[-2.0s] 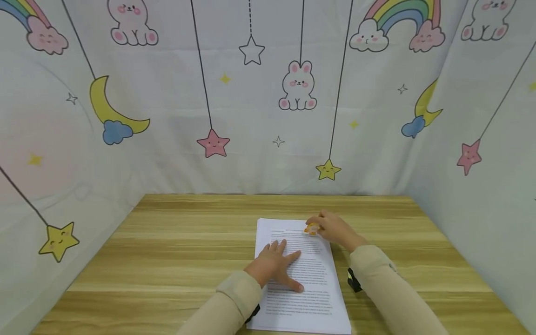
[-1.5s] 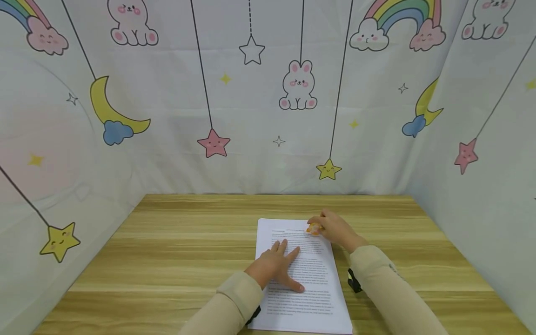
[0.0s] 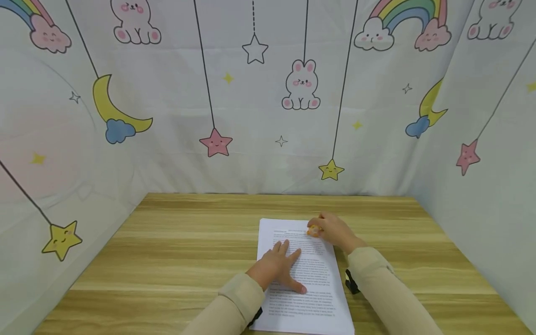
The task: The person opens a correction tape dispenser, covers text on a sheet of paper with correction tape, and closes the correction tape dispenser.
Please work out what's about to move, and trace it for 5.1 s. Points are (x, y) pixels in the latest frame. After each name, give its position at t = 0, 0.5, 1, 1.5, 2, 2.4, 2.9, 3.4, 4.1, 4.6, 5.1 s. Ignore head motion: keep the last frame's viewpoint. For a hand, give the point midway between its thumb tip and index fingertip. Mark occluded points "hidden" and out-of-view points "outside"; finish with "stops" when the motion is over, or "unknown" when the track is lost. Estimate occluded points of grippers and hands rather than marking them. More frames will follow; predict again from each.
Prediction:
orange correction tape dispenser: (314, 230) (308, 230) (305, 230) (304, 231) (305, 231) (308, 232) (314, 232) (317, 230) (319, 231) (315, 233) (300, 232)
right hand: (308, 227) (302, 227) (299, 227) (299, 228) (298, 229) (302, 229) (307, 229) (313, 228) (314, 229) (310, 229) (294, 227)

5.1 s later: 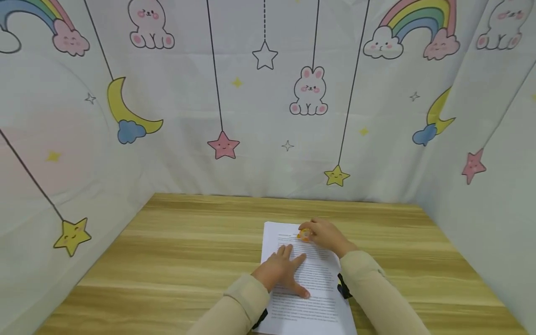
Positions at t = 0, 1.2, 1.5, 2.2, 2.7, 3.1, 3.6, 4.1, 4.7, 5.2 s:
orange correction tape dispenser: (305, 235) (293, 236) (294, 236) (298, 235) (309, 230) (320, 233) (322, 238) (320, 238) (321, 238) (325, 239)
right hand: (299, 231) (289, 232) (288, 233) (293, 231) (304, 228) (315, 231) (317, 234) (315, 234) (314, 235) (319, 235)

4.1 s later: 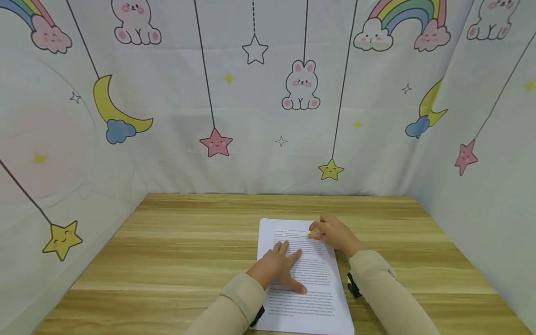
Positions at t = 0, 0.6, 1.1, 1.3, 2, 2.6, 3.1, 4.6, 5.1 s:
orange correction tape dispenser: (315, 234) (316, 234) (320, 234) (323, 235) (328, 235) (334, 230) (322, 230) (297, 233) (298, 233)
right hand: (309, 230) (309, 231) (314, 231) (316, 231) (320, 232) (328, 227) (317, 226) (292, 231) (292, 230)

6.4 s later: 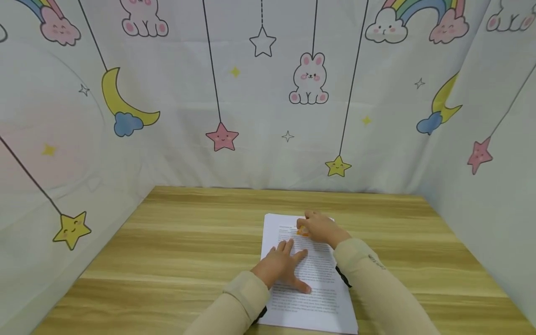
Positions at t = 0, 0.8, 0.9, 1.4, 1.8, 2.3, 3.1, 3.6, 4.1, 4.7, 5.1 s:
orange correction tape dispenser: (302, 231) (314, 231) (316, 232) (320, 232) (323, 233) (328, 228) (324, 234) (303, 235) (291, 230) stops
right hand: (297, 229) (307, 230) (310, 230) (315, 230) (318, 231) (324, 226) (321, 231) (299, 232) (285, 229) stops

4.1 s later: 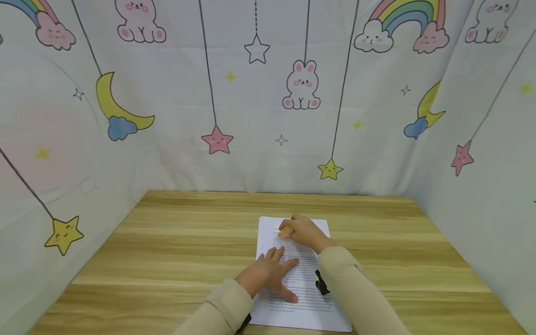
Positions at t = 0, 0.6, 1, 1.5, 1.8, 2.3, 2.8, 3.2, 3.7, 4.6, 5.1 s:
orange correction tape dispenser: (286, 232) (285, 233) (284, 234) (284, 234) (284, 233) (284, 234) (284, 234) (288, 235) (292, 235) (301, 232) (314, 229)
right hand: (280, 230) (280, 231) (279, 232) (277, 234) (279, 233) (280, 232) (280, 234) (283, 232) (287, 234) (298, 230) (309, 229)

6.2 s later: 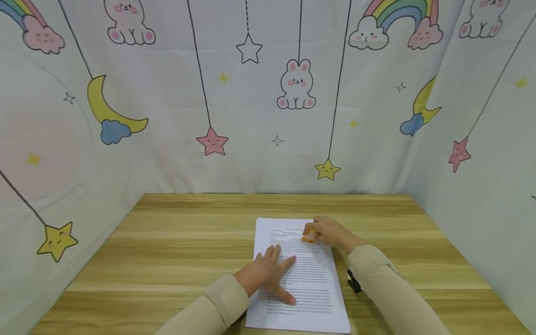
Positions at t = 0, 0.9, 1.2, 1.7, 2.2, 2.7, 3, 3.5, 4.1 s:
orange correction tape dispenser: (310, 235) (309, 236) (309, 236) (314, 238) (322, 237) (325, 237) (327, 237) (333, 235) (317, 238)
right hand: (305, 234) (305, 234) (306, 234) (311, 234) (318, 234) (322, 235) (323, 235) (328, 233) (311, 237)

